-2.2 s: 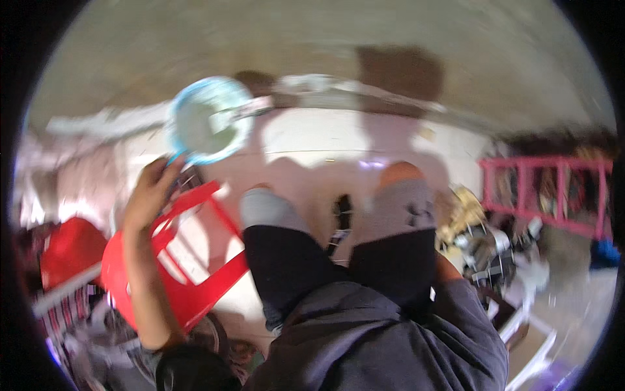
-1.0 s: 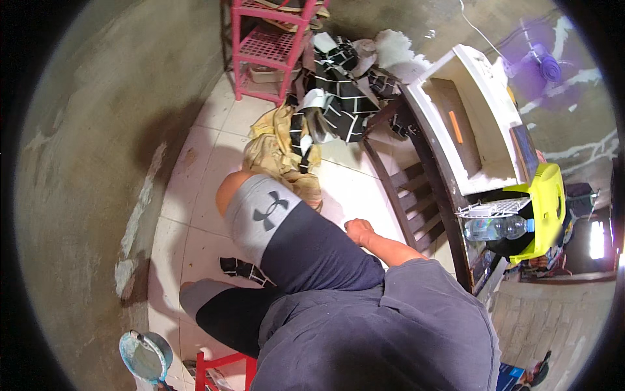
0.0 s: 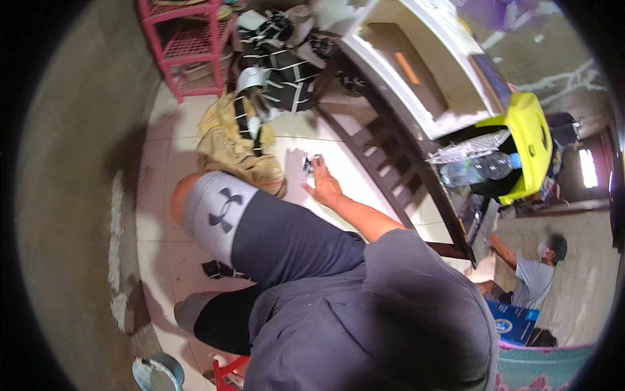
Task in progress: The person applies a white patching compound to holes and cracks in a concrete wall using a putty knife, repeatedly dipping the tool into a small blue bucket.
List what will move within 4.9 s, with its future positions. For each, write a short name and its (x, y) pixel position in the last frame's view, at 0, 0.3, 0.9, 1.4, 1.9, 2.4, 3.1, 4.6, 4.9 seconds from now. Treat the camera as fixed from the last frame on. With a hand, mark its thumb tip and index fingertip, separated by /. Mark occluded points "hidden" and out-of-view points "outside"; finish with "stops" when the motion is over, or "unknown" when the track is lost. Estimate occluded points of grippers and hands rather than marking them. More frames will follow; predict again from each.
small blue bucket with handle: (158, 374) (161, 381) (160, 379) (162, 380) (160, 378) (152, 383) outside outside outside
putty knife: (149, 365) (146, 368) (153, 364) (154, 366) (152, 361) (142, 367) (148, 385) (92, 352) (106, 297)
strip of black brick-pattern wallpaper: (223, 270) (223, 270) (223, 270) (199, 231) (274, 206) hidden hidden hidden hidden
crumpled black and white wallpaper scrap: (311, 165) (303, 143) hidden hidden hidden hidden hidden hidden hidden
right hand: (306, 184)/(315, 158) (285, 176)/(286, 169) (224, 274)/(199, 266) (212, 224)/(205, 219) (268, 203)/(269, 198) (142, 271)/(137, 260) (142, 382)/(128, 379) (80, 328)/(82, 331) (105, 279)/(104, 278)

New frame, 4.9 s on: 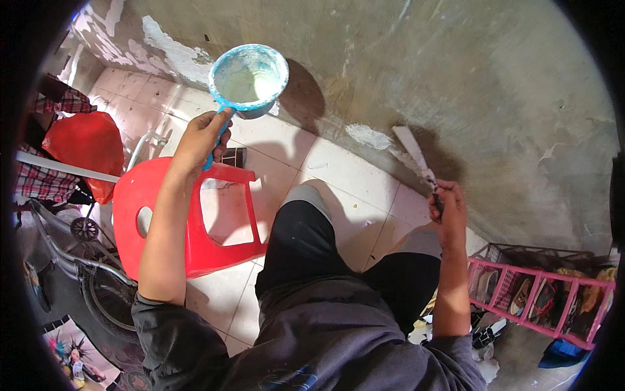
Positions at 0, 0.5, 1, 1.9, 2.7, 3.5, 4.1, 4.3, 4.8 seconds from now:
small blue bucket with handle: (249, 80) (235, 85) (236, 83) (231, 87) (234, 87) (237, 90) (237, 91) (238, 88) (241, 86)
putty knife: (422, 166) (365, 160) (354, 140) (353, 137) (372, 142) (359, 140) (377, 146) (358, 141) (362, 144)
right hand: (441, 190)/(438, 184) (374, 171)/(378, 171) (366, 146)/(367, 151) (366, 141)/(367, 144) (383, 144)/(383, 146) (374, 154)/(372, 145) (386, 156)/(391, 150) (370, 155)/(374, 149) (375, 158)/(378, 152)

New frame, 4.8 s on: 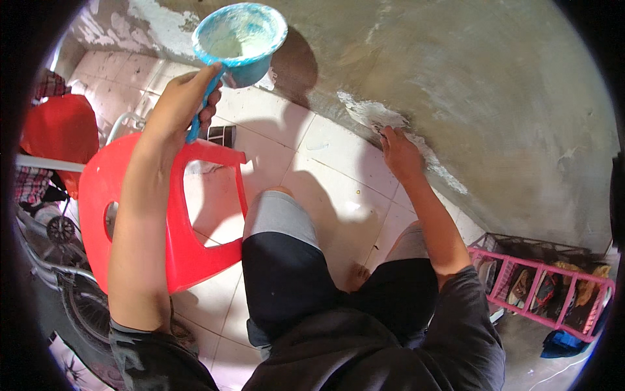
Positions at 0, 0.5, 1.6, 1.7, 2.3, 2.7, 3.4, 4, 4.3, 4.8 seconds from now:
putty knife: (371, 124) (378, 126) (370, 121) (371, 122) (406, 132) (383, 131) (400, 141) (405, 148) (429, 146) (428, 134)
left hand: (220, 64)/(219, 85) (215, 67)/(213, 89) (205, 68)/(204, 88) (205, 68)/(204, 89) (211, 69)/(209, 92) (208, 71)/(207, 92) (210, 73)/(207, 94) (214, 72)/(211, 94) (211, 74)/(209, 95) (221, 72)/(218, 94)
right hand: (385, 141)/(388, 134) (390, 143)/(393, 133) (381, 136)/(382, 126) (385, 137)/(386, 128) (412, 145)/(414, 136) (396, 148)/(398, 139) (410, 152)/(413, 148) (414, 158)/(417, 157) (434, 156)/(436, 151) (440, 149)/(443, 141)

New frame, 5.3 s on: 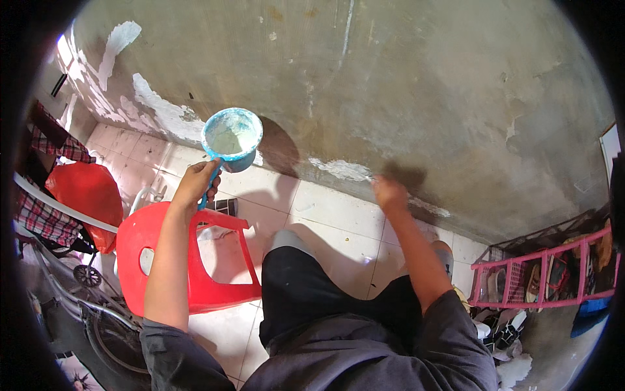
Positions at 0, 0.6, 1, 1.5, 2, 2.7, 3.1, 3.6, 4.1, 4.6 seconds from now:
small blue bucket with handle: (232, 138) (235, 138) (233, 139) (231, 141) (232, 139) (248, 154) (280, 182) (284, 191) (286, 191) (266, 171)
putty knife: (366, 178) (351, 180) (377, 177) (374, 170) (335, 173) (342, 157) (300, 185) (289, 185) (297, 198) (335, 181)
left hand: (218, 157)/(219, 172) (220, 158)/(221, 174) (219, 161)/(219, 177) (219, 160)/(219, 178) (220, 159)/(222, 176) (232, 176)/(229, 191) (250, 201)/(247, 203) (255, 210)/(248, 208) (259, 208)/(251, 206) (250, 190)/(242, 201)
right hand: (376, 184)/(379, 181) (363, 190)/(365, 185) (386, 184)/(387, 175) (385, 182)/(386, 174) (346, 183)/(348, 176) (361, 183)/(365, 175) (310, 194)/(315, 186) (297, 203)/(298, 194) (306, 209)/(306, 199) (363, 192)/(357, 190)

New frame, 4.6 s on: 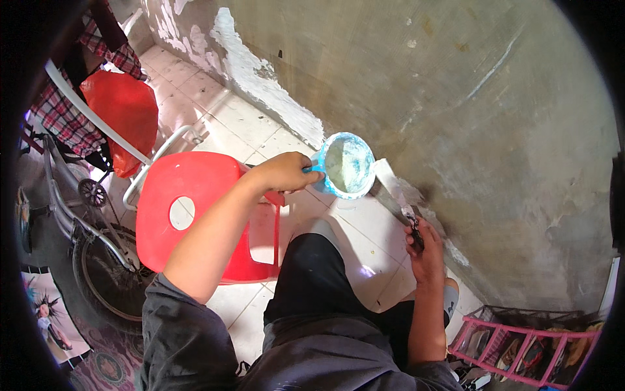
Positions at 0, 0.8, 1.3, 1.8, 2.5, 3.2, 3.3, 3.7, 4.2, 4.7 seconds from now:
small blue bucket with handle: (345, 165) (335, 148) (331, 151) (301, 148) (248, 127) (281, 196) (281, 193) (283, 216) (290, 207) (287, 203)
putty knife: (400, 200) (420, 191) (429, 149) (414, 171) (384, 191) (345, 151) (343, 148) (349, 152) (342, 153) (341, 150)
left hand: (323, 178)/(307, 184) (324, 162)/(308, 175) (320, 166)/(304, 178) (283, 166)/(272, 179) (230, 148)/(229, 165) (278, 222)/(280, 237) (280, 220)/(282, 234) (283, 248)/(288, 264) (288, 240)/(289, 255) (283, 231)/(283, 245)
right hand: (423, 222)/(416, 216) (437, 212)/(430, 208) (438, 175)/(439, 170) (428, 191)/(426, 188) (398, 207)/(397, 208) (356, 160)/(363, 162) (353, 158)/(360, 159) (356, 162)/(362, 165) (351, 168)/(356, 167) (348, 165)/(352, 161)

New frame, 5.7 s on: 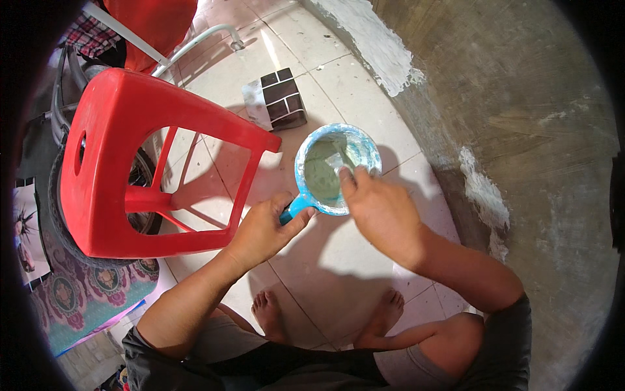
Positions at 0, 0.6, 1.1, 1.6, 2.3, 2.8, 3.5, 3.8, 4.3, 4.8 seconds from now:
small blue bucket with handle: (337, 169) (333, 168) (320, 158) (315, 154) (320, 161) (329, 165) (329, 173) (334, 168) stops
putty knife: (340, 167) (358, 172) (364, 162) (403, 111) (429, 102) (427, 107) (433, 102) (430, 109) (422, 110) (420, 111)
left hand: (309, 213)/(296, 215) (307, 210)/(290, 215) (300, 199)/(284, 212) (294, 195)/(282, 209) (296, 202)/(281, 214) (305, 206)/(289, 220) (303, 212)/(288, 224) stops
right hand: (362, 198)/(354, 175) (371, 179)/(371, 173) (401, 166)/(390, 169) (423, 140)/(420, 148) (435, 121)/(431, 131) (434, 125)/(426, 133) (441, 120)/(433, 127) (439, 128)/(430, 135) (430, 125)/(423, 133) (429, 123)/(423, 133)

